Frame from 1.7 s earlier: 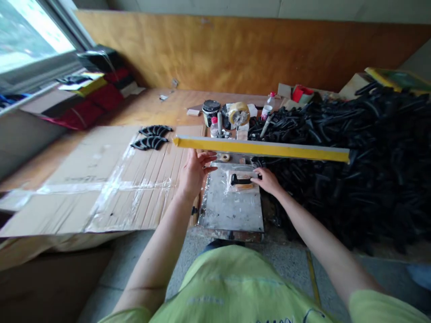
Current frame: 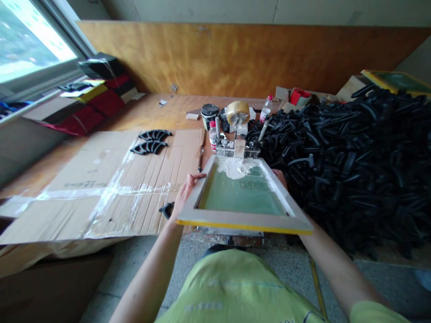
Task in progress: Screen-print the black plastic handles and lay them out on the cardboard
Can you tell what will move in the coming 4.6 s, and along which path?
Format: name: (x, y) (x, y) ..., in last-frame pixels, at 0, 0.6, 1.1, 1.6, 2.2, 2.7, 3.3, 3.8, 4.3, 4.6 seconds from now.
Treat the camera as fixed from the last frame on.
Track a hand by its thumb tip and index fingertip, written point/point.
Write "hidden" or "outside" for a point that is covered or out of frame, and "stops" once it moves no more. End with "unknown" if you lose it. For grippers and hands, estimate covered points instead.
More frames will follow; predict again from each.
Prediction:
yellow-edged screen printing frame: (241, 191) (234, 199) (235, 201) (255, 156) (253, 158) (253, 158) (253, 158) (254, 158) (240, 192) (236, 199)
small wooden squeegee: (240, 148) (233, 186) (229, 176) (237, 142) (237, 142) (237, 142) (237, 142) (237, 142) (237, 142) (236, 157)
black plastic handle: hidden hidden hidden (240, 184) (167, 205) (164, 208) (157, 214) stops
black plastic handle: hidden hidden hidden hidden hidden hidden (279, 177) (237, 184) hidden hidden
left hand: (192, 176)/(204, 176) (209, 200)/(205, 191) (208, 198)/(204, 189) (189, 155)/(204, 152) (183, 205)/(190, 210) unknown

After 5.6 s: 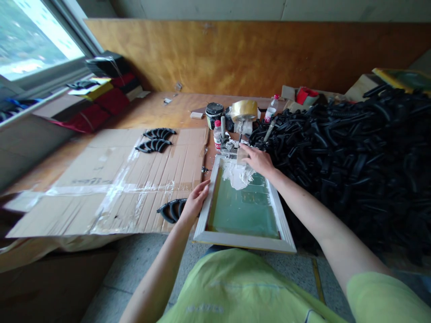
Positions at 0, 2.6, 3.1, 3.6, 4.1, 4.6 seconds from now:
yellow-edged screen printing frame: (243, 201) (265, 157) (241, 202) (240, 201) (241, 202) (268, 159)
small wooden squeegee: (242, 154) (245, 142) (245, 142) (242, 189) (241, 167) (243, 140)
left hand: (209, 187)/(211, 183) (190, 156)/(202, 158) (211, 194)/(209, 186) (213, 197)/(212, 191) (212, 194)/(210, 188) (199, 150)/(210, 153)
right hand: (246, 158)/(244, 145) (249, 188)/(240, 184) (256, 161)/(256, 149) (246, 187)/(244, 189) (239, 171)/(236, 162) (256, 184)/(254, 179)

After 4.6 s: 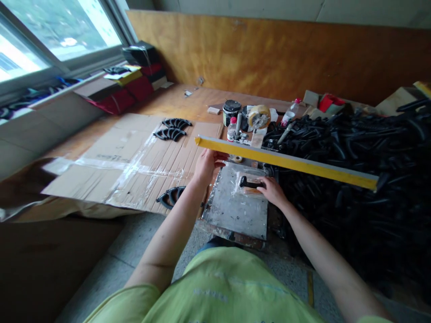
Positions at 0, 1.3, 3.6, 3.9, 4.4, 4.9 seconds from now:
yellow-edged screen printing frame: (279, 161) (252, 153) (252, 153) (252, 153) (267, 160) (252, 190)
black plastic handle: (181, 191) (172, 190) (173, 149) stops
black plastic handle: (174, 195) (168, 192) (166, 148) stops
black plastic handle: (168, 197) (163, 192) (161, 149) stops
black plastic handle: (162, 201) (157, 194) (155, 150) stops
black plastic handle: (251, 184) (150, 196) (150, 152) stops
black plastic handle: hidden hidden (283, 193) (251, 184) (247, 183) hidden
left hand: (213, 142)/(223, 147) (156, 197)/(157, 205) (198, 187)/(192, 181) (209, 173)/(205, 168) (212, 139)/(222, 147) (211, 166)/(219, 172)
right hand: (262, 185)/(261, 180) (178, 204)/(181, 198) (289, 200)/(283, 190) (260, 188)/(252, 186) (245, 190)/(242, 178) (285, 176)/(279, 175)

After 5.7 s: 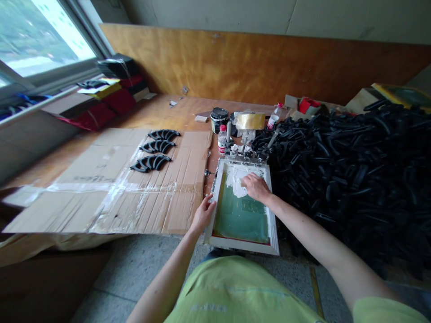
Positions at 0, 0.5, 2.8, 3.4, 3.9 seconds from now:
yellow-edged screen printing frame: (242, 206) (243, 206) (253, 202) (243, 205) (244, 207)
small wooden squeegee: (243, 182) (244, 191) (248, 154) (246, 193) (245, 169)
left hand: (215, 202)/(213, 196) (215, 202)/(214, 195) (208, 183)/(215, 184) (215, 202)/(213, 195) (215, 200)/(213, 192)
right hand: (249, 185)/(246, 186) (246, 191)/(243, 192) (276, 180)/(271, 176) (250, 192)/(248, 195) (244, 175)/(241, 166)

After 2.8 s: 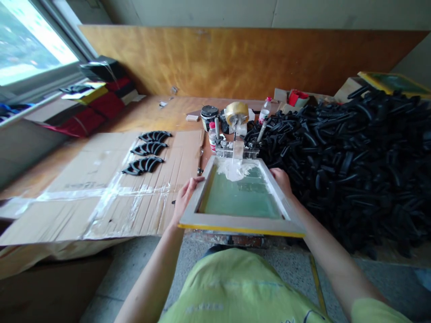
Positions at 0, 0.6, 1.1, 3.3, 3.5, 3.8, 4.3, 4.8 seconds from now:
yellow-edged screen printing frame: (240, 195) (236, 200) (236, 201) (248, 163) (240, 190) (235, 200) (235, 199) (239, 196)
small wooden squeegee: (238, 149) (237, 188) (234, 164) (239, 145) (239, 145) (237, 160) (235, 179) (239, 150)
left hand: (195, 180)/(204, 181) (207, 199)/(206, 192) (205, 196)/(205, 189) (194, 153)/(205, 155) (195, 172)/(205, 172) (208, 196)/(205, 188) (208, 196)/(206, 190) (197, 179)/(206, 179)
right hand: (266, 172)/(261, 169) (241, 187)/(239, 189) (234, 170)/(231, 161) (250, 186)/(243, 182) unknown

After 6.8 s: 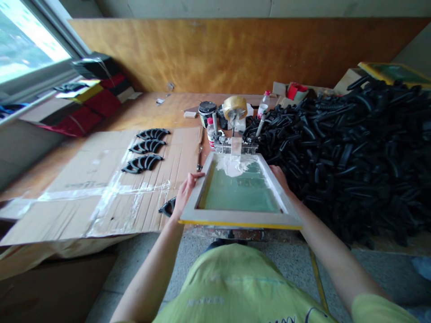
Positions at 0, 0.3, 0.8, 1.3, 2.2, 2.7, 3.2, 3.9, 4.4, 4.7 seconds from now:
yellow-edged screen printing frame: (238, 188) (235, 194) (236, 195) (238, 191) (248, 148) (248, 148) (239, 176) (234, 195) (235, 195) hidden
small wooden squeegee: (236, 145) (233, 158) (231, 175) (235, 139) (235, 139) (235, 139) (235, 139) (237, 181) (235, 152) (238, 143)
black plastic handle: hidden hidden hidden hidden (158, 216) (167, 217) (157, 215) stops
left hand: (193, 175)/(204, 176) (208, 196)/(205, 189) (207, 196)/(206, 191) (194, 178)/(204, 178) (168, 214)/(177, 217) (173, 189)/(177, 194) (188, 164)/(202, 165) (207, 195)/(206, 188) (204, 191)/(202, 184) unknown
right hand: (267, 166)/(263, 165) (236, 162)/(233, 155) (239, 177)/(236, 178) (250, 143)/(249, 135) (275, 189)/(269, 188) (261, 183)/(254, 179) (261, 174)/(253, 169) (240, 182)/(239, 183) (235, 164)/(231, 153) (263, 149)/(261, 147)

